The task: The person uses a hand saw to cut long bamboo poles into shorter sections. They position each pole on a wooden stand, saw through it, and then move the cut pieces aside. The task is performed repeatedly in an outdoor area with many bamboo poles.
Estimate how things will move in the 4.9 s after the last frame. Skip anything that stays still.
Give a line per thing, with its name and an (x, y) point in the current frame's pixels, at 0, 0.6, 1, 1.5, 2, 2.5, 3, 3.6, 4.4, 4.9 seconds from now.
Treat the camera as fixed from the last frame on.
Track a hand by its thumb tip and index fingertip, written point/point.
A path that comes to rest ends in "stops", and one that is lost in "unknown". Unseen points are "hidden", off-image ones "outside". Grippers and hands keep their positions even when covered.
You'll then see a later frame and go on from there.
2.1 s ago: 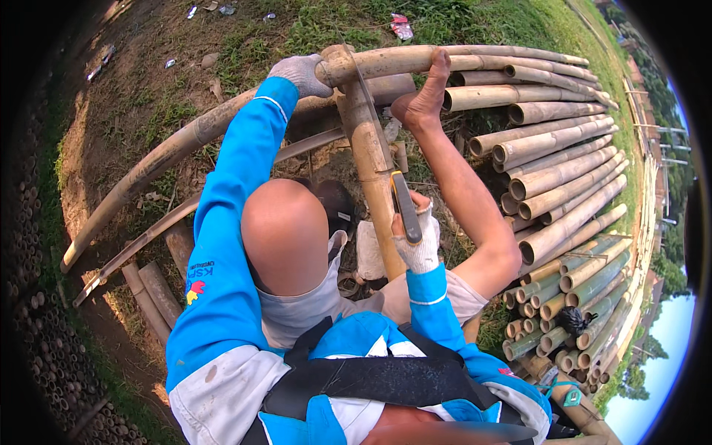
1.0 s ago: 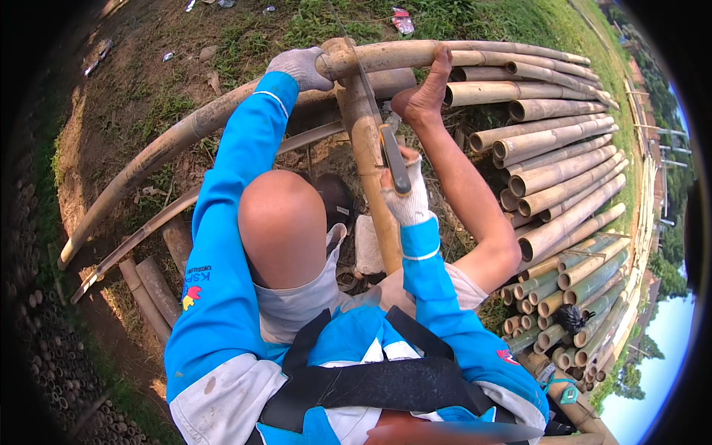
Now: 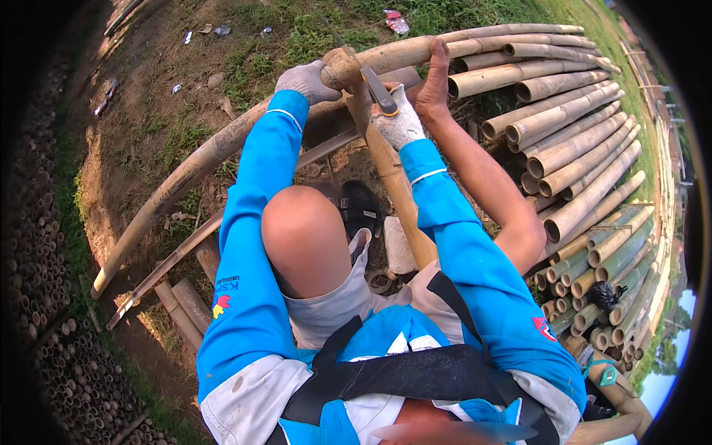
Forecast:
hand saw with yellow and black handle: (360, 67) (366, 76) (389, 116) (377, 97) (366, 80) (405, 165) (385, 115) (387, 115) (388, 111) (388, 106)
bamboo pole with dark stains: (198, 164) (200, 162) (208, 158) (213, 155) (207, 162) (210, 157) (206, 160) (214, 156) (219, 149) (222, 147)
short bamboo offcut: hidden hidden hidden hidden hidden hidden hidden (400, 66) (384, 61) (389, 110)
left hand: (338, 97)/(323, 68) (339, 98)/(325, 72) (339, 99)/(325, 73) (341, 102)/(325, 78) (358, 93)/(342, 62) (354, 92)/(344, 67) (351, 92)/(340, 66) (353, 90)/(341, 62) (349, 94)/(333, 64) (350, 95)/(333, 64)
right hand: (376, 117)/(380, 96) (374, 118)/(378, 97) (399, 166)/(406, 137) (382, 139)/(389, 111) (382, 131)/(391, 108) (431, 233)/(441, 207) (409, 173)/(413, 149) (402, 163)/(407, 142) (389, 159)/(395, 133) (390, 161)/(396, 136)

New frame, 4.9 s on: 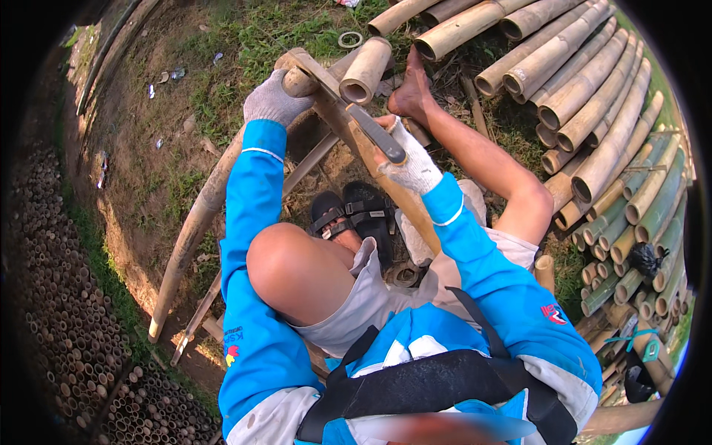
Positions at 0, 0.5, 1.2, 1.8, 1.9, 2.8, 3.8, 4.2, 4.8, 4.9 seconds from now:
hand saw with yellow and black handle: (347, 106) (389, 139) (584, 231) (550, 144) (547, 137) hidden (544, 227) stops
bamboo pole with dark stains: (208, 200) (287, 77) (236, 153) (202, 225) (197, 243) (191, 234) (270, 338) (315, 373) (304, 361) (301, 358)
left hand: (313, 100)/(286, 72) (310, 87)/(284, 65) (332, 90)/(302, 63) (308, 97)/(278, 73) (312, 100)/(279, 72) (200, 219)/(200, 231) (254, 324)/(260, 312) (330, 399)/(337, 384) (330, 376)/(338, 376) (323, 367)/(323, 374)
right hand: (376, 159)/(373, 131) (385, 189)/(395, 162) (548, 196)/(542, 191) (559, 193)/(555, 190) (554, 198)/(551, 196) (330, 62)/(338, 45) (368, 115)/(366, 112) (235, 243)/(234, 229) (306, 215)/(297, 207) (358, 185)/(349, 175)

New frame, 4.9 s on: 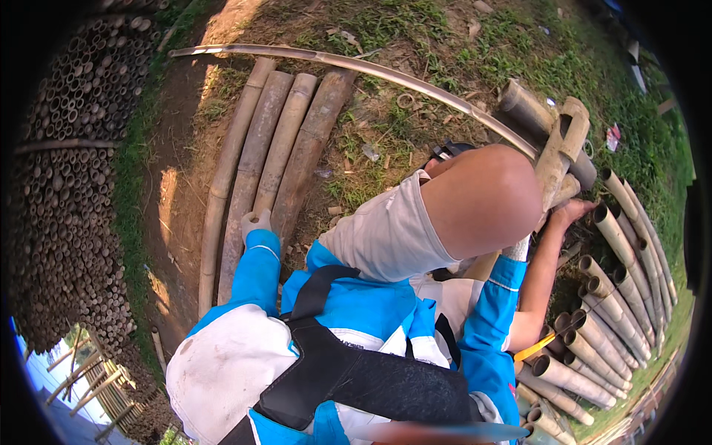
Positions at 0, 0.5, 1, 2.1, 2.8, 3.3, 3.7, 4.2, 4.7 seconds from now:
hand saw with yellow and black handle: (534, 348) (534, 348) (534, 348) (534, 348) (588, 326) (575, 384) (573, 377) stops
bamboo pole with dark stains: (270, 184) (285, 115) stops
short bamboo offcut: (565, 189) (565, 189) (553, 200) (414, 367) (453, 376) stops
pale tan bamboo pole: (625, 335) (625, 335) (625, 335) (625, 335) (625, 335) (625, 335) (625, 335) (625, 339) (630, 243)
right hand: (508, 186)/(506, 174) (527, 204)/(528, 211) (546, 179)/(552, 192) (409, 357)/(400, 360) (538, 325)/(547, 334) (550, 383)/(551, 381) (547, 365)/(548, 378) (547, 360)/(547, 370) (551, 366)/(552, 379)

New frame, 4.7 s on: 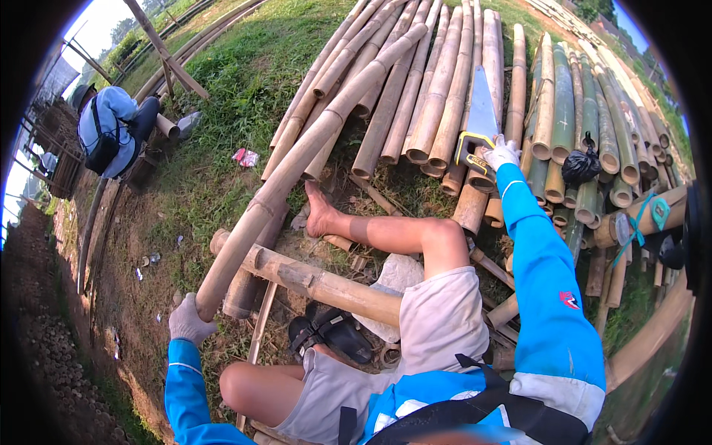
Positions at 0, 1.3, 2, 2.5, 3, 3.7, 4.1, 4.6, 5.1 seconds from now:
pale tan bamboo pole: (291, 167) (230, 339) (225, 376) (266, 292) (266, 292) (266, 292) (266, 292) (270, 291) (260, 284)
long thin split bamboo strip: (259, 328) (259, 328) (254, 404) (248, 377) (262, 303) (261, 291) (257, 301) (234, 306) (234, 302)
left hand: (213, 323)/(196, 304) (222, 415)/(212, 422) (241, 417)/(246, 413) (228, 395)/(230, 387) (223, 371)/(229, 361) (222, 364)/(242, 368) (222, 361)/(238, 360) (256, 346)/(228, 340) (246, 346)/(235, 335)
right hand: (485, 149)/(498, 136) (270, 276)/(245, 274) (284, 338)/(251, 339) (309, 247)/(278, 254) (314, 222)/(298, 213) (308, 220)/(293, 207) (313, 205)/(299, 196) (283, 201)/(279, 182) (328, 147)/(342, 133)

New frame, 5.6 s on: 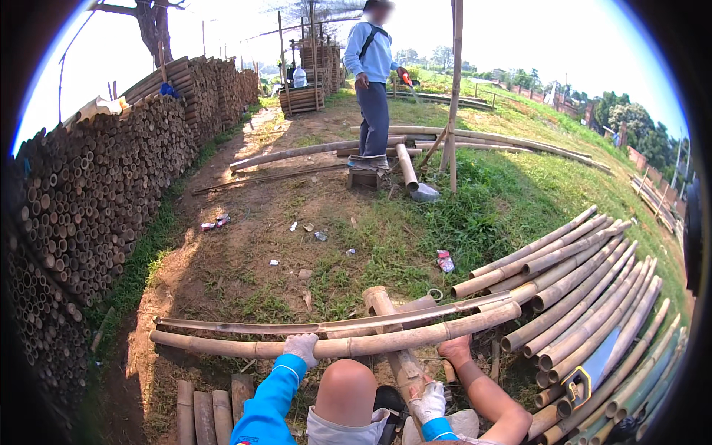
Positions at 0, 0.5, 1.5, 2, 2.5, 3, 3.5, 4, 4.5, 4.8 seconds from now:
pale tan bamboo pole: (345, 347) (343, 343) (370, 324) (355, 350) (353, 353) (349, 360) (351, 361) (339, 342) (277, 382) (245, 444)
small black plastic bag: hidden hidden (632, 424) (621, 420) (508, 220) (442, 107) (420, 95) hidden hidden hidden
left hand: (317, 359)/(315, 345) (322, 357)/(312, 339) (314, 340)/(312, 329) (314, 354)/(310, 341) (318, 361)/(314, 345) (320, 362)/(316, 348) (318, 362)/(317, 347) (318, 359)/(318, 344) (263, 404)/(259, 387) outside
right hand: (411, 390)/(427, 377) (410, 389)/(428, 376) (611, 415)/(628, 414) (631, 419)/(639, 408) (526, 216)/(527, 205) (448, 101)/(465, 99) (427, 98)/(439, 90) (474, 351)/(476, 336) (478, 352)/(483, 340) (454, 369)/(457, 361)

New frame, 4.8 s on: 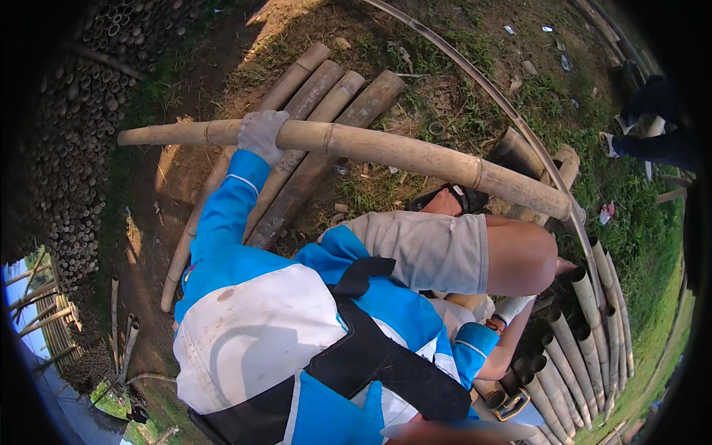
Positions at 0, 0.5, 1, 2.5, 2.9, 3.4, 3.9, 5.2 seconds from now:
pale tan bamboo pole: (328, 138) (268, 168) (272, 177) (350, 123) hidden hidden hidden hidden
long thin split bamboo strip: (506, 106) (506, 106) (506, 106) (506, 106) (583, 219) stops
left hand: (286, 139)/(284, 120) (228, 225)/(217, 217) (263, 233)/(242, 206) (338, 164)/(336, 147) (504, 143)/(528, 126) (529, 154)/(542, 149) stops
right hand: (530, 277)/(536, 274) (526, 272)/(532, 270) (512, 271)/(520, 269) (496, 261)/(503, 264) (496, 257)/(503, 261) (495, 258)/(500, 260) (496, 258)/(501, 261) (553, 326)/(552, 314)

